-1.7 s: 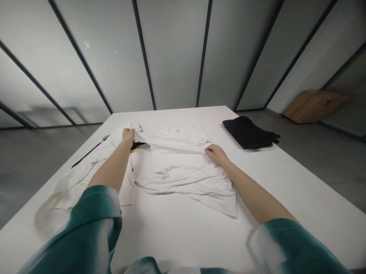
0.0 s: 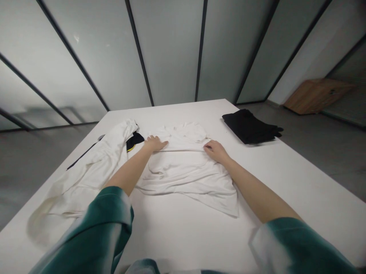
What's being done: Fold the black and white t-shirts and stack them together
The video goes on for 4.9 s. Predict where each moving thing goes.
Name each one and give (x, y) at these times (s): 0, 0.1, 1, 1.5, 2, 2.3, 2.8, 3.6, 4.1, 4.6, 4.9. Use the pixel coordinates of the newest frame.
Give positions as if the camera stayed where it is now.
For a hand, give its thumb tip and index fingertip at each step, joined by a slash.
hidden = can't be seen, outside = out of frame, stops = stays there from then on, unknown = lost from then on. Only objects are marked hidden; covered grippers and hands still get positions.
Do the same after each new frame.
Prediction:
white t-shirt: (184, 160) (184, 159) (182, 152) (181, 153) (180, 144) (180, 146) (180, 152) (181, 155) (180, 155) (180, 156) (180, 162)
left hand: (166, 142)/(157, 138) (168, 141)/(157, 136) (169, 133)/(163, 128) (167, 156)/(160, 147) (167, 141)/(161, 135) (166, 146)/(160, 139) (162, 155)/(156, 146) (156, 166)/(149, 158) (159, 177)/(155, 174) (143, 181)/(145, 169) (140, 201)/(142, 199)
right hand: (204, 149)/(203, 150) (206, 146)/(203, 147) (190, 130)/(192, 125) (194, 159)/(198, 148) (192, 142)/(194, 134) (194, 146)/(196, 138) (197, 155)/(201, 144) (216, 157)/(219, 152) (212, 169)/(215, 163) (230, 168)/(225, 155) (234, 190)/(232, 189)

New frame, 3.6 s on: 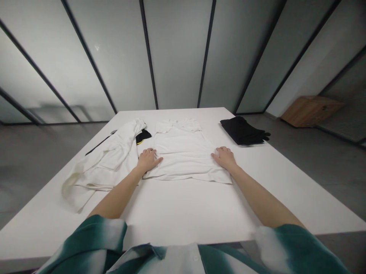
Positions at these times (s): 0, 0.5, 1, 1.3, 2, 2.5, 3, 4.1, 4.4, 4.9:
white t-shirt: (183, 150) (182, 150) (182, 149) (182, 152) (178, 132) (177, 140) (177, 139) (177, 145) (177, 144) (188, 150)
left hand: (161, 157)/(155, 151) (163, 166)/(159, 164) (151, 166)/(152, 159) (149, 179)/(149, 180) (134, 104)/(142, 108) (156, 144)/(149, 139) (150, 145)/(147, 146) (147, 154)/(141, 155) (157, 153)/(158, 148) (174, 155)/(176, 151)
right hand: (213, 154)/(216, 151) (209, 163)/(212, 159) (224, 161)/(221, 152) (225, 176)/(224, 178) (220, 101)/(217, 102) (198, 143)/(200, 138) (207, 144)/(208, 146) (214, 151)/(213, 150) (195, 159)/(192, 150) (200, 144)/(204, 139)

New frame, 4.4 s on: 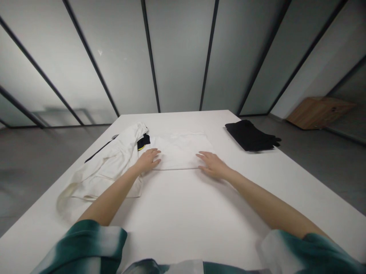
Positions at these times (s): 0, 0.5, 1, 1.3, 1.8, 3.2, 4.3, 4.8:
white t-shirt: (180, 151) (192, 157) (193, 156) (189, 155) (190, 155) (187, 121) (187, 149) (187, 156)
left hand: (159, 160)/(160, 154) (178, 162)/(179, 158) (183, 164)/(181, 155) (171, 148)/(165, 147) (172, 149)/(170, 147) (164, 106)/(164, 107) (176, 162)/(179, 156) (170, 155)/(166, 148)
right hand: (200, 167)/(196, 156) (204, 150)/(208, 144) (202, 156)/(204, 148) (208, 148)/(212, 146) (211, 151)/(213, 151) (218, 110)/(219, 109) (201, 156)/(201, 150) (205, 150)/(206, 153)

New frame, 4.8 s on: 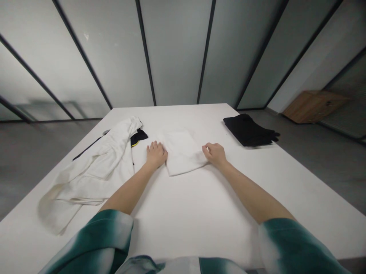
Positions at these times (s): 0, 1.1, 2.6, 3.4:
white t-shirt: (183, 151) (184, 142) (186, 155) (188, 143)
left hand: (165, 151)/(161, 143) (176, 161)/(177, 156) (177, 154)/(177, 146) (172, 155)/(173, 145)
right hand: (202, 146)/(203, 149) (193, 162)/(192, 152) (194, 151)/(193, 142) (199, 145)/(205, 143)

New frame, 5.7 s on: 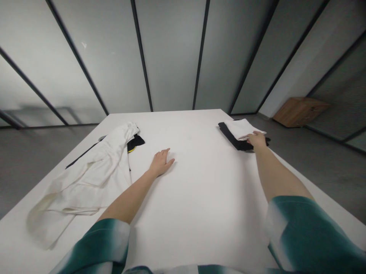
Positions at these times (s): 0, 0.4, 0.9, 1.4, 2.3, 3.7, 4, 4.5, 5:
white long-sleeved shirt: (94, 173) (94, 173) (94, 173) (94, 173) (88, 169) (173, 159) (171, 159) (190, 161) (174, 156)
left hand: (173, 160)/(170, 150) (170, 159)/(168, 152) (168, 159)/(167, 154) (168, 159)/(167, 154) (129, 136)/(126, 134) (176, 133)/(177, 131) (161, 136)/(157, 133) (155, 134)/(157, 127) (173, 152)/(169, 150)
right hand: (250, 135)/(251, 133) (217, 142)/(215, 140) (199, 155)/(197, 151) (199, 155)/(197, 151) (199, 155)/(198, 151) (197, 155)/(194, 150) (209, 142)/(202, 142) (233, 119)/(230, 122) (197, 147)/(197, 148)

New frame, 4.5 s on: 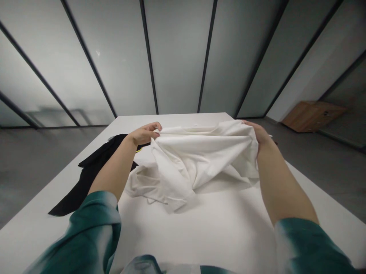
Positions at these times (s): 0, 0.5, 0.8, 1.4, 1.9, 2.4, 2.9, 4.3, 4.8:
white long-sleeved shirt: (194, 160) (179, 156) (180, 154) (184, 147) (184, 147) (188, 155) (186, 156) (182, 181) (182, 182)
left hand: (161, 135)/(163, 129) (178, 153)/(174, 152) (174, 155)/(171, 148) (178, 153)/(178, 153) (171, 145)/(173, 146) (153, 147)/(154, 143) (171, 157)/(168, 150) (161, 152)/(161, 151) (160, 153)/(156, 150)
right hand: (237, 122)/(235, 125) (202, 149)/(201, 150) (196, 155)/(197, 149) (190, 157)/(190, 156) (196, 155)/(194, 154) (232, 157)/(231, 154) (203, 159)/(203, 152) (206, 154)/(206, 153) (201, 155)/(205, 154)

